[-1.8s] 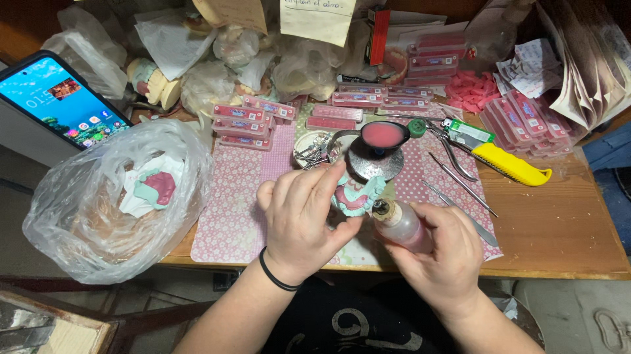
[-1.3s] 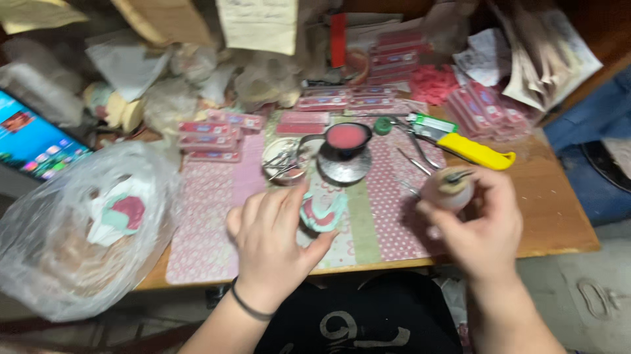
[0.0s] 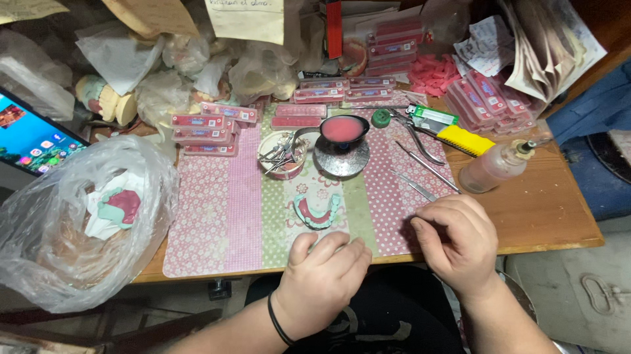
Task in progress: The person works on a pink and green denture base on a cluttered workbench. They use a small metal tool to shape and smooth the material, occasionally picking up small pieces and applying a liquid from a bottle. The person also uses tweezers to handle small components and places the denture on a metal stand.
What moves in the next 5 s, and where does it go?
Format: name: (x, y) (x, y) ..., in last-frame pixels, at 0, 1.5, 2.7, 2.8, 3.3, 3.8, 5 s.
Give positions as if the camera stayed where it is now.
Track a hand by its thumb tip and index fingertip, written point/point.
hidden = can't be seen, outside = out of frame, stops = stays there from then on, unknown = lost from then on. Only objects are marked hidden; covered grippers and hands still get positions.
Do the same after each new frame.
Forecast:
green dental cast with pink denture base: (317, 210) (312, 221) stops
left hand: (361, 256)/(366, 254) (324, 238)/(307, 206) (321, 235)/(307, 221) (321, 234)/(308, 221) (318, 231)/(308, 222) (320, 229)/(310, 222) (309, 217)/(304, 217)
right hand: (415, 219)/(420, 217) (328, 211)/(332, 212) (331, 222)/(323, 216) (332, 222)/(325, 216) (331, 224)/(328, 221) (330, 219)/(331, 223) (335, 222)/(331, 221)

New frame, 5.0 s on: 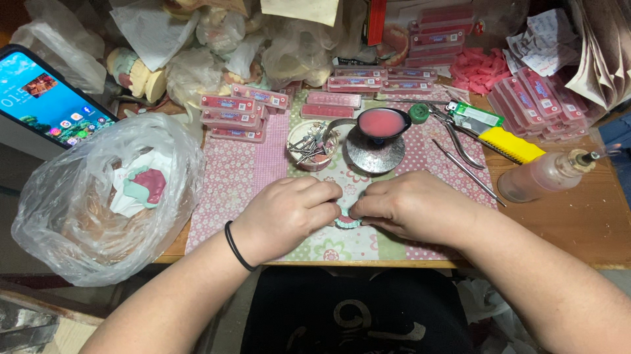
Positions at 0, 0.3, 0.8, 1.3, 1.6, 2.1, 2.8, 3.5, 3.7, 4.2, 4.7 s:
green dental cast with pink denture base: (346, 217) (347, 218) (345, 217) (350, 198) (350, 197) (350, 196) (346, 197) (345, 199) (345, 200) (340, 201) (340, 204)
thin metal wax carver: hidden hidden hidden hidden hidden hidden hidden (462, 190) (446, 179) (437, 180) (437, 182)
left hand: (338, 213)/(332, 212) (341, 211)/(335, 210) (339, 221)/(333, 210) (335, 219)/(338, 209) (346, 224)/(345, 204) (345, 224)/(338, 202) (344, 226)/(334, 200) (348, 236)/(333, 203) (343, 230)/(329, 212) (342, 231)/(329, 210) (341, 237)/(327, 187)
right hand: (364, 220)/(360, 218) (363, 219)/(358, 216) (364, 222)/(356, 213) (439, 182)/(456, 195) (459, 157)/(461, 156) (468, 135)/(470, 127) (495, 167)/(493, 172) (422, 181)/(410, 169) (430, 161)/(417, 156) (422, 168)/(415, 159) (424, 169)/(414, 162)

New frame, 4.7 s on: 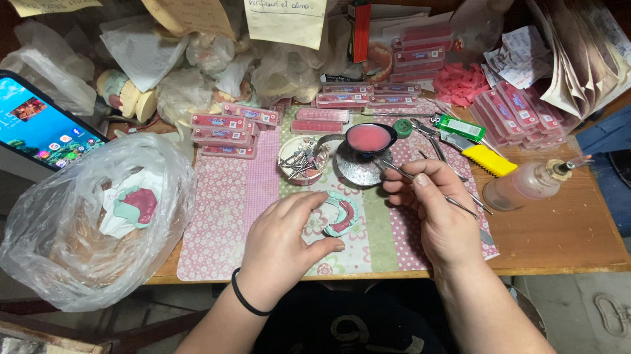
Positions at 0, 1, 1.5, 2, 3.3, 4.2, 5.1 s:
thin metal wax carver: (430, 189) (429, 189) (434, 188) (433, 188) (433, 188) (411, 244) (394, 266)
left hand: (340, 246)/(325, 197) (346, 249)/(324, 185) (343, 249)/(328, 193) (343, 246)/(326, 191) (340, 243)/(324, 188) (343, 240)/(327, 186) (345, 239)/(328, 185)
right hand: (417, 177)/(407, 170) (414, 180)/(404, 167) (423, 177)/(408, 167) (423, 176)/(408, 167) (423, 176)/(407, 168) (400, 241)/(390, 233) (376, 252)/(366, 248)

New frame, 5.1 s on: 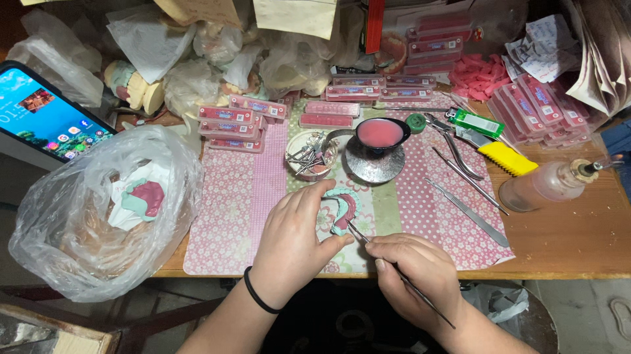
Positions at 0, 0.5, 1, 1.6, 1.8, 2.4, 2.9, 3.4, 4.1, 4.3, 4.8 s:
thin metal wax carver: (400, 273) (401, 275) (414, 259) (425, 271) (423, 268) (393, 261) (409, 257) (537, 329) outside outside outside
flat steel scalpel: (469, 213) (469, 213) (469, 213) (469, 213) (469, 213) (469, 213) (483, 219) outside outside outside hidden
left hand: (350, 242)/(333, 186) (352, 242)/(332, 186) (350, 243)/(333, 187) (344, 241)/(325, 178) (347, 240)/(326, 183) (400, 249)/(401, 275) (407, 266)/(391, 286) (532, 338)/(543, 323) outside outside outside
right hand: (381, 258)/(371, 254) (380, 261)/(366, 256) (396, 252)/(386, 236) (412, 267)/(433, 273) (413, 271)/(442, 287) (463, 233)/(463, 222) (495, 241)/(484, 203) outside outside outside outside

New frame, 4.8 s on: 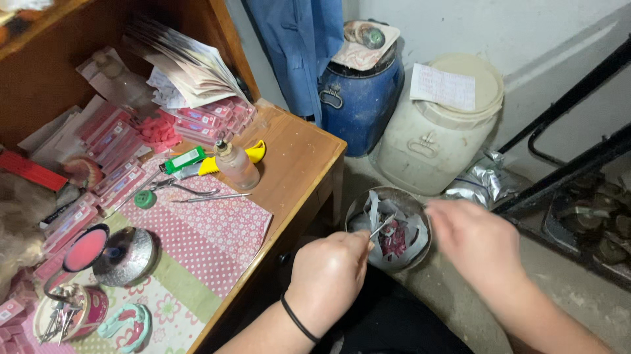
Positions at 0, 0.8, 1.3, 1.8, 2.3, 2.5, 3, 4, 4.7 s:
translucent alcohol torch bottle: (236, 165) (236, 165) (236, 165) (236, 165) (236, 165) (236, 165) (256, 158) (279, 144) (279, 144)
thin metal wax carver: (368, 238) (345, 220) (339, 222) (261, 253) (141, 332) (143, 328) (151, 322) (182, 189) (177, 193)
flat steel scalpel: hidden hidden hidden (317, 198) (180, 214) stops
left hand: (369, 248)/(361, 255) (335, 248)/(341, 209) (329, 254)/(336, 211) (269, 268)/(269, 240) (153, 325)/(158, 291) (160, 320)/(158, 294) (168, 315)/(165, 293) (195, 334)/(183, 307) outside
right hand: (432, 213)/(431, 203) (396, 217)/(391, 207) (403, 205)/(400, 198) (338, 209)/(322, 194) (206, 221)/(189, 211) (180, 266)/(183, 265) (240, 180)/(242, 144) (200, 187)/(197, 182) (161, 278)/(178, 267)

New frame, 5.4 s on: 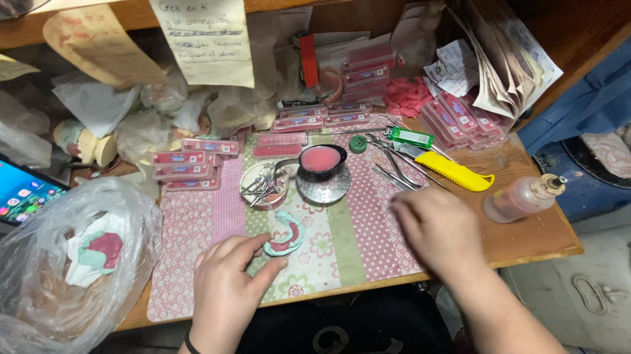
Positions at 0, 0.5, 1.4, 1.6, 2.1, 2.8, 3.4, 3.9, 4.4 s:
green dental cast with pink denture base: (286, 234) (286, 234) (288, 233) (288, 233) (286, 232) (241, 238) (187, 255) (269, 224) (283, 217)
double-ended metal wax spatula: (397, 177) (404, 181) (413, 215) (431, 238) (471, 268) (329, 261) (278, 319) (383, 190) (378, 176)
left hand: (284, 262)/(270, 240) (287, 263)/(270, 238) (289, 264)/(271, 239) (289, 265)/(271, 240) (285, 264)/(268, 241) (225, 270)/(220, 258) (166, 301)/(159, 277) (249, 247)/(243, 236) (278, 243)/(269, 212)
right hand: (393, 207)/(395, 202) (433, 203)/(428, 196) (410, 223)/(396, 195) (419, 244)/(410, 214) (444, 273)/(460, 272) (296, 328)/(323, 274) (253, 351)/(243, 337) (365, 186)/(359, 183) (376, 164)/(362, 170)

